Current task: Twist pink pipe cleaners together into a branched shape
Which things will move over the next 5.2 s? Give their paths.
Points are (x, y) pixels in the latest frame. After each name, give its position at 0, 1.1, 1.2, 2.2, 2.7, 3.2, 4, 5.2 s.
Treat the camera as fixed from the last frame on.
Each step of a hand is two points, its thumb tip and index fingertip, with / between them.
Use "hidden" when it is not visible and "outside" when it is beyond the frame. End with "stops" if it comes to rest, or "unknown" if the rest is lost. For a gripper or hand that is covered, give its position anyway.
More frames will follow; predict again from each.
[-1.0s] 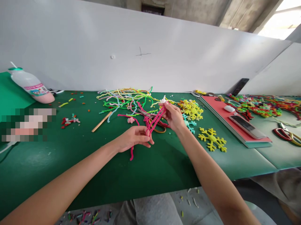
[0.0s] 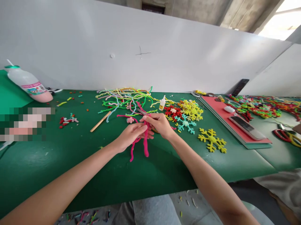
bunch of pink pipe cleaners: (146, 136) (144, 138) (144, 138) (143, 137) (145, 129) (148, 125) (154, 122) (128, 114)
left hand: (149, 126)/(152, 130) (150, 131)/(148, 138) (150, 131)/(148, 138) (149, 130)/(145, 139) (149, 131)/(142, 141) (148, 129)/(145, 136) (151, 129)/(151, 124) (134, 113)/(137, 110)
right hand: (144, 116)/(144, 124) (145, 114)/(137, 122) (149, 110)/(139, 119) (147, 114)/(142, 120) (154, 108)/(148, 113) (159, 105)/(154, 110) (167, 100)/(163, 105) (147, 115)/(143, 117)

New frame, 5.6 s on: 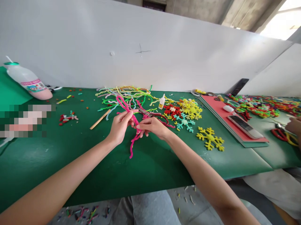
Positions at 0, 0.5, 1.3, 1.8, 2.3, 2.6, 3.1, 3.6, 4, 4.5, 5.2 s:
bunch of pink pipe cleaners: (129, 111) (133, 114) (142, 128) (142, 132) (141, 130) (143, 127) (144, 124) stops
left hand: (134, 112)/(138, 111) (137, 114)/(141, 117) (148, 127)/(147, 134) (147, 125)/(147, 133) (148, 125)/(148, 130) (147, 125)/(148, 129) (148, 124)/(151, 127) (146, 124)/(150, 125) (149, 126)/(153, 127) (150, 127)/(153, 129) (148, 125)/(152, 127)
right hand: (136, 127)/(137, 131) (138, 129)/(139, 133) (145, 116)/(141, 119) (143, 119)/(137, 119) (146, 114)/(143, 121) (147, 111)/(144, 118) (151, 108)/(148, 114) (147, 113)/(138, 111) (149, 110)/(140, 110) (149, 111)/(143, 114) (152, 107)/(144, 110)

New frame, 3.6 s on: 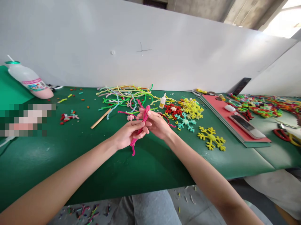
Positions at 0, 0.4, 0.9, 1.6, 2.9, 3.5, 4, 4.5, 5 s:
bunch of pink pipe cleaners: (143, 123) (145, 123) (145, 124) (145, 123) (138, 130) (139, 131) (139, 131) (139, 131) (138, 133)
right hand: (147, 112)/(138, 110) (149, 109)/(141, 109) (149, 110)/(143, 113) (153, 106)/(145, 110) (148, 109)/(142, 116) (145, 112)/(143, 116) (146, 110)/(144, 115) (142, 115)/(142, 119) (144, 113)/(144, 118)

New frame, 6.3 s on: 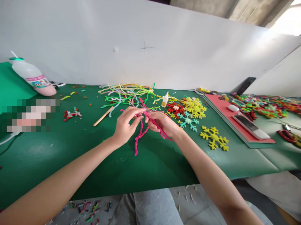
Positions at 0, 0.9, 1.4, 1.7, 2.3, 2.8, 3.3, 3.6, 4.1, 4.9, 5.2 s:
bunch of pink pipe cleaners: (155, 124) (148, 109) (150, 111) (153, 113) (159, 115) (161, 116) (161, 116) (157, 111) (149, 112) (141, 116) (142, 122)
left hand: (142, 117)/(146, 111) (134, 114)/(135, 116) (140, 120)/(140, 124) (141, 122)/(141, 126) (142, 122)/(143, 124) (143, 118)/(143, 119) (146, 119)/(144, 122) (147, 118)/(145, 123) (144, 118)/(144, 114) (137, 107)/(140, 107) (141, 110)/(141, 110)
right hand: (149, 116)/(146, 122) (143, 115)/(143, 124) (144, 117)/(146, 121) (145, 119)/(148, 121) (147, 121)/(151, 123) (146, 118)/(149, 121) (146, 119)/(148, 122) (147, 115)/(149, 122) (147, 114)/(149, 121) (151, 109)/(153, 119) (143, 121)/(143, 126)

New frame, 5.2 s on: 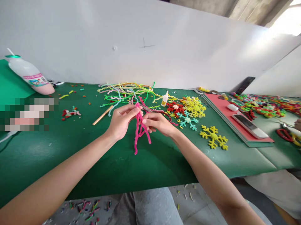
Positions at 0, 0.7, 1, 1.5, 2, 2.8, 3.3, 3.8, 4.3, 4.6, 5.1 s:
bunch of pink pipe cleaners: (141, 121) (139, 125) (138, 125) (141, 127) (141, 127) (139, 126) (145, 115) (136, 126) (139, 129) stops
left hand: (140, 109)/(141, 108) (149, 119)/(144, 121) (147, 117)/(146, 118) (150, 119)/(146, 122) (150, 120)/(145, 124) (149, 116)/(147, 119) (143, 118)/(142, 122) (147, 116)/(145, 120) (150, 120)/(145, 125) (150, 121)/(148, 124) (146, 116)/(147, 124)
right hand: (143, 121)/(143, 125) (145, 115)/(148, 117) (148, 113)/(147, 113) (148, 115)/(147, 116) (148, 115)/(146, 117) (148, 112)/(149, 114) (148, 113)/(151, 116) (151, 109)/(153, 112) (149, 112)/(152, 115) stops

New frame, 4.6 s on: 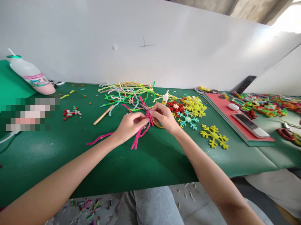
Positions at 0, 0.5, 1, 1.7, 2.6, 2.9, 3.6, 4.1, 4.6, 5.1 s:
bunch of pink pipe cleaners: (140, 130) (139, 130) (145, 130) (133, 126) (139, 124) (144, 118) (131, 128) (145, 118) stops
left hand: (151, 120)/(148, 123) (147, 116)/(147, 124) (149, 117)/(150, 123) (146, 117)/(145, 124) (145, 120)/(140, 128) (141, 121)/(139, 127) (144, 118)/(145, 123) (142, 120)/(140, 127) (144, 120)/(140, 128) (145, 119)/(141, 128)
right hand: (149, 111)/(153, 115) (148, 111)/(151, 115) (148, 110)/(150, 114) (149, 113)/(149, 116) (146, 116)/(148, 120) (144, 117)/(149, 120) (145, 115)/(147, 119) (145, 114)/(148, 119) (145, 114)/(154, 123) (148, 111)/(152, 122)

